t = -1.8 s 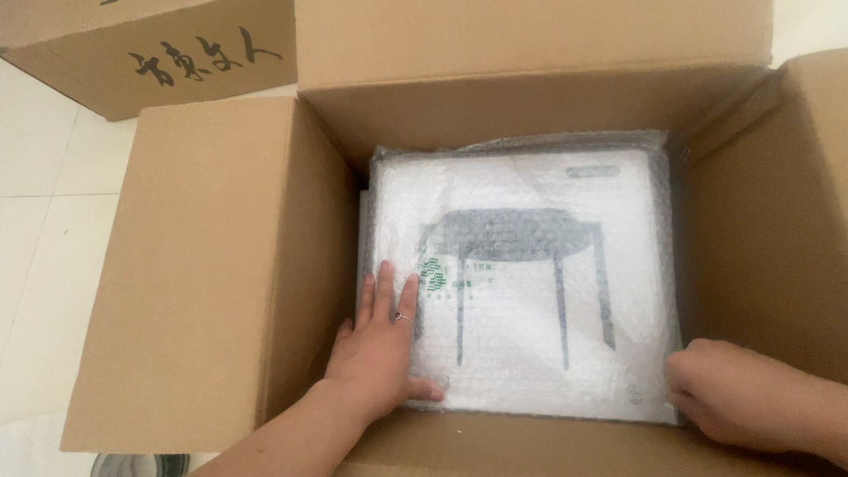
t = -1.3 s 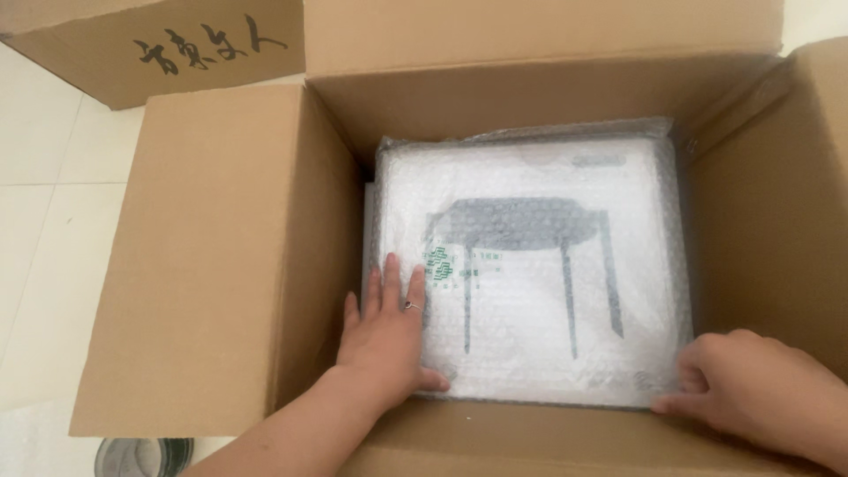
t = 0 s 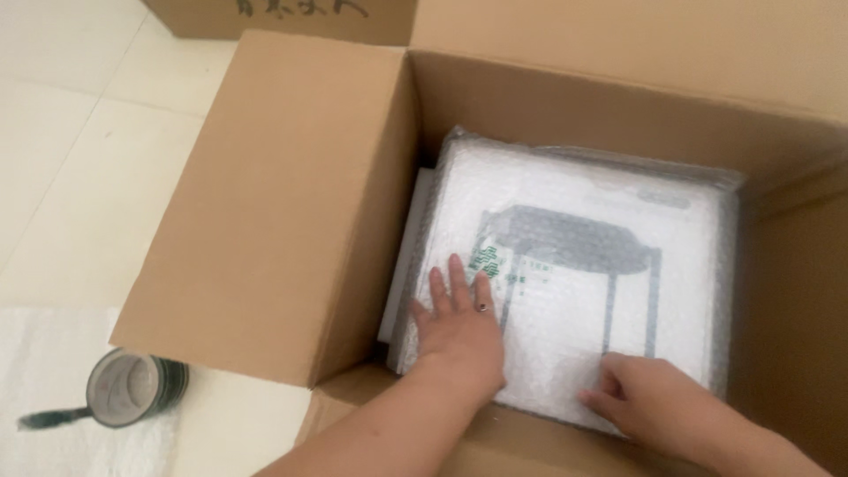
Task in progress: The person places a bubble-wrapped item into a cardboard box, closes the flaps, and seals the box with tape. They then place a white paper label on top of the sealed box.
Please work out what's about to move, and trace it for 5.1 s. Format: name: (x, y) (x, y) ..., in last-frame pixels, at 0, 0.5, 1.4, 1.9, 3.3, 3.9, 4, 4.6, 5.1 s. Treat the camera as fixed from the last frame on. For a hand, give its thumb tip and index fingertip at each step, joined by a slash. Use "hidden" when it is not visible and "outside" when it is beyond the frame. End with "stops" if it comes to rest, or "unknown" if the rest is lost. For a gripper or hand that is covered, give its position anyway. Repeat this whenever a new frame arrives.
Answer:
bubble-wrapped white router box: (570, 285) (570, 285) (570, 285) (570, 285) (570, 285) (570, 285) (570, 285) (549, 280) (541, 278)
left hand: (484, 369)/(474, 275) (497, 373)/(496, 292) (484, 384)/(488, 291) (482, 366)/(489, 287) (485, 349)/(480, 289) (458, 330)/(430, 271) (448, 311)/(403, 259) (423, 261)/(389, 263) (420, 261)/(387, 272)
right hand: (581, 395)/(613, 408) (497, 300)/(472, 259) (508, 218)/(514, 183) (511, 199)/(524, 171) (545, 339)/(558, 287) (611, 368)/(653, 328) (628, 359)/(694, 322) (655, 297)/(668, 333) (644, 305)/(663, 333)

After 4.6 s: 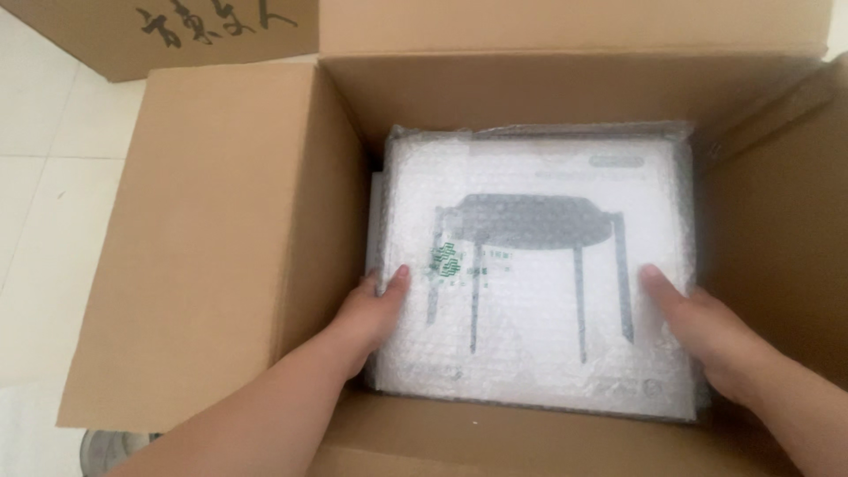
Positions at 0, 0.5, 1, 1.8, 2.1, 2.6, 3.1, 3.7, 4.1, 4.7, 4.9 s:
bubble-wrapped white router box: (537, 269) (528, 269) (542, 266) (540, 274) (556, 263) stops
left hand: (405, 269)/(376, 274) (402, 270)/(376, 284) (427, 353)/(398, 332) (425, 358)/(379, 320) (411, 326)/(380, 297) (421, 346)/(416, 345) (429, 352)/(426, 348) (434, 340)/(428, 354) (433, 341)/(427, 346) (439, 340)/(432, 343) (443, 337)/(435, 341)
right hand: (649, 271)/(670, 304) (639, 280)/(665, 304) (661, 361)/(690, 375) (664, 370)/(714, 360) (660, 340)/(690, 345) (609, 377)/(633, 399) (604, 393)/(624, 411) (620, 382)/(638, 398) (606, 387)/(622, 398) (618, 365)/(635, 380) (620, 359)/(639, 374)

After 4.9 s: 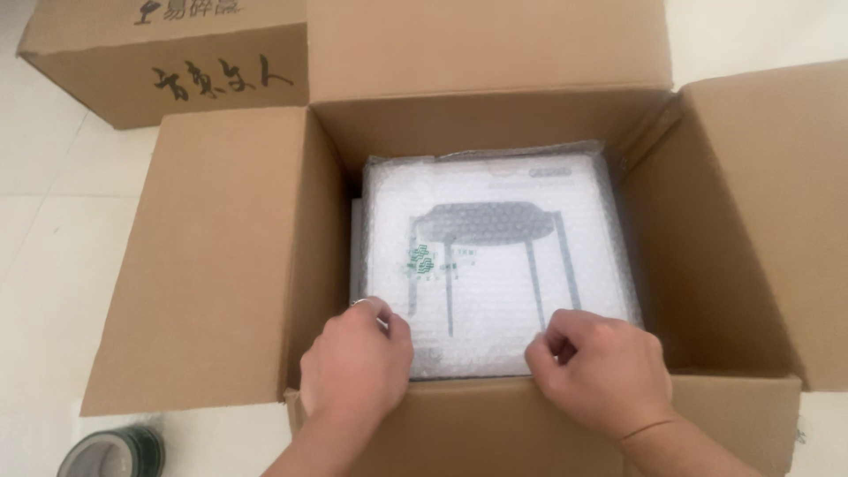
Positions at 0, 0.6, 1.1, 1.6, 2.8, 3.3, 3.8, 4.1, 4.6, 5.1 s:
left hand: (393, 322)/(388, 330) (415, 316)/(408, 304) (363, 261)/(378, 283) (365, 266)/(389, 290) (385, 265)/(359, 281) (402, 263)/(343, 246) (415, 247)/(427, 177) (418, 238)/(420, 166) (418, 233)/(416, 172) (418, 238)/(417, 165)
right hand: (535, 337)/(551, 350) (568, 318)/(576, 332) (400, 283)/(372, 256) (387, 298)/(377, 282) (594, 286)/(599, 298) (588, 285)/(617, 270) (589, 274)/(602, 236) (584, 281)/(597, 241) (552, 229)/(563, 185) (543, 201)/(537, 160)

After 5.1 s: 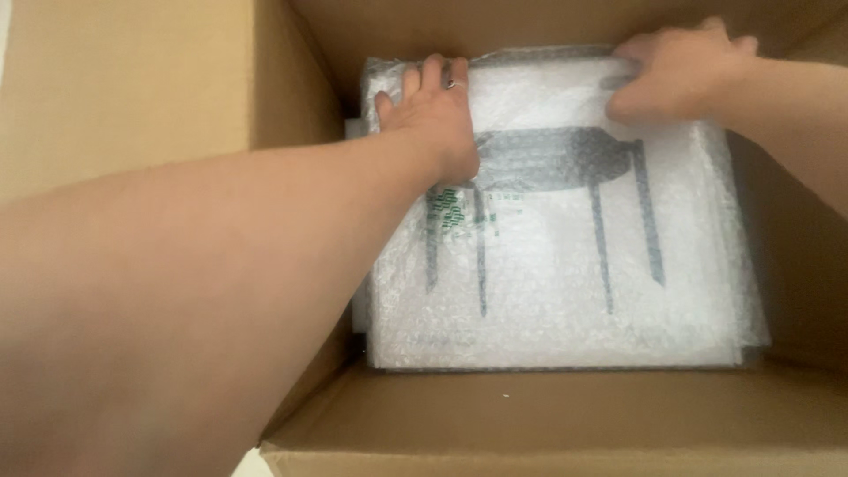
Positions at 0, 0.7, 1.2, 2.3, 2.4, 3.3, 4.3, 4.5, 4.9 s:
bubble-wrapped white router box: (550, 209) (560, 237) (542, 243) stops
large cardboard shipping box with green print: (572, 205) (572, 205) (572, 205) (572, 205) (572, 205) (581, 206) (525, 186) (522, 186) (511, 176)
left hand: (452, 168)/(453, 57) (444, 175)/(445, 62) (448, 250)/(436, 175) (249, 313)/(257, 305) (191, 319)/(204, 316) outside (423, 363)/(423, 340) (419, 353)/(420, 335) (416, 344)/(418, 324)
right hand: (632, 116)/(626, 53) (544, 383)/(559, 398) (561, 367)/(570, 383) (622, 320)/(654, 392) (632, 316)/(666, 398) (318, 334)/(396, 423) outside outside outside

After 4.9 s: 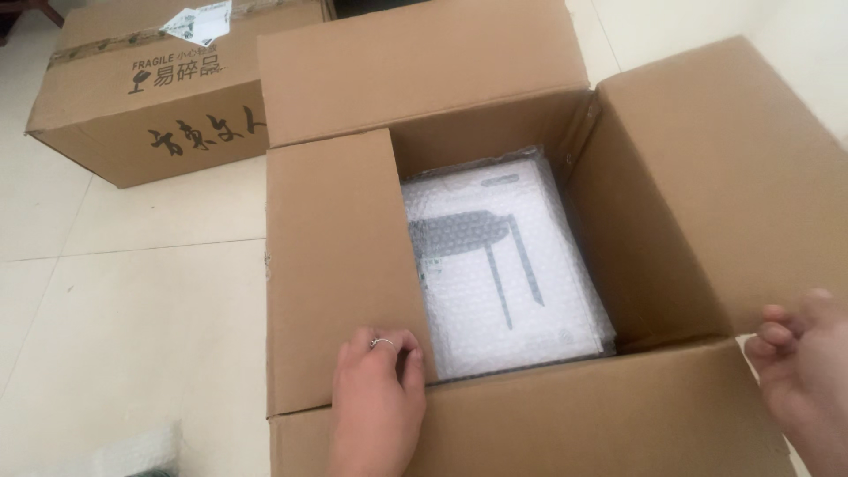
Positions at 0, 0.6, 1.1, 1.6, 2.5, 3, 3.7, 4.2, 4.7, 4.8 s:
large cardboard shipping box with green print: (470, 254) (468, 253) (468, 249) (468, 249) (466, 245) (469, 242) (486, 253) (495, 241) (495, 251) (494, 251)
left hand: (412, 353)/(413, 343) (413, 353)/(413, 343) (416, 382)/(412, 359) (333, 394)/(358, 352) (259, 474)/(319, 378) (306, 404)/(313, 386) (319, 372)/(298, 357) (337, 367)/(288, 350) (329, 363)/(276, 338) (328, 362)/(274, 337)
right hand: (830, 307)/(803, 316) (659, 311)/(672, 310) (604, 303)/(618, 304) (601, 300)/(617, 302) (603, 281)/(623, 286) (644, 155)/(659, 195) (782, 71)/(733, 83) (583, 243)/(594, 248) (554, 261)/(561, 256) (552, 261)/(561, 258)

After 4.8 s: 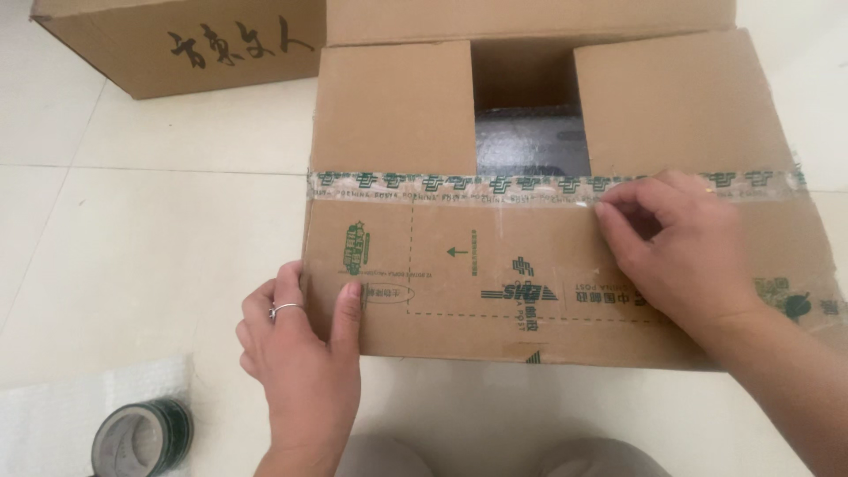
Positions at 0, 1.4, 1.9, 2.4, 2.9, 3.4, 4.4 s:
large cardboard shipping box with green print: (543, 193) (548, 185) (549, 187) (544, 185) (545, 177) (546, 175) (567, 173)
left hand: (355, 293)/(298, 261) (291, 29)/(323, 51) (464, 146)/(413, 106) (502, 167)/(490, 27) (505, 167)/(499, 29) (512, 146)/(506, 70) (512, 195)/(495, 152)
right hand: (606, 211)/(614, 209) (592, 194)/(596, 191) (597, 193)/(600, 189) (582, 196)/(586, 188) (548, 185)/(554, 148) (555, 172)/(556, 144) (573, 193)/(570, 151)

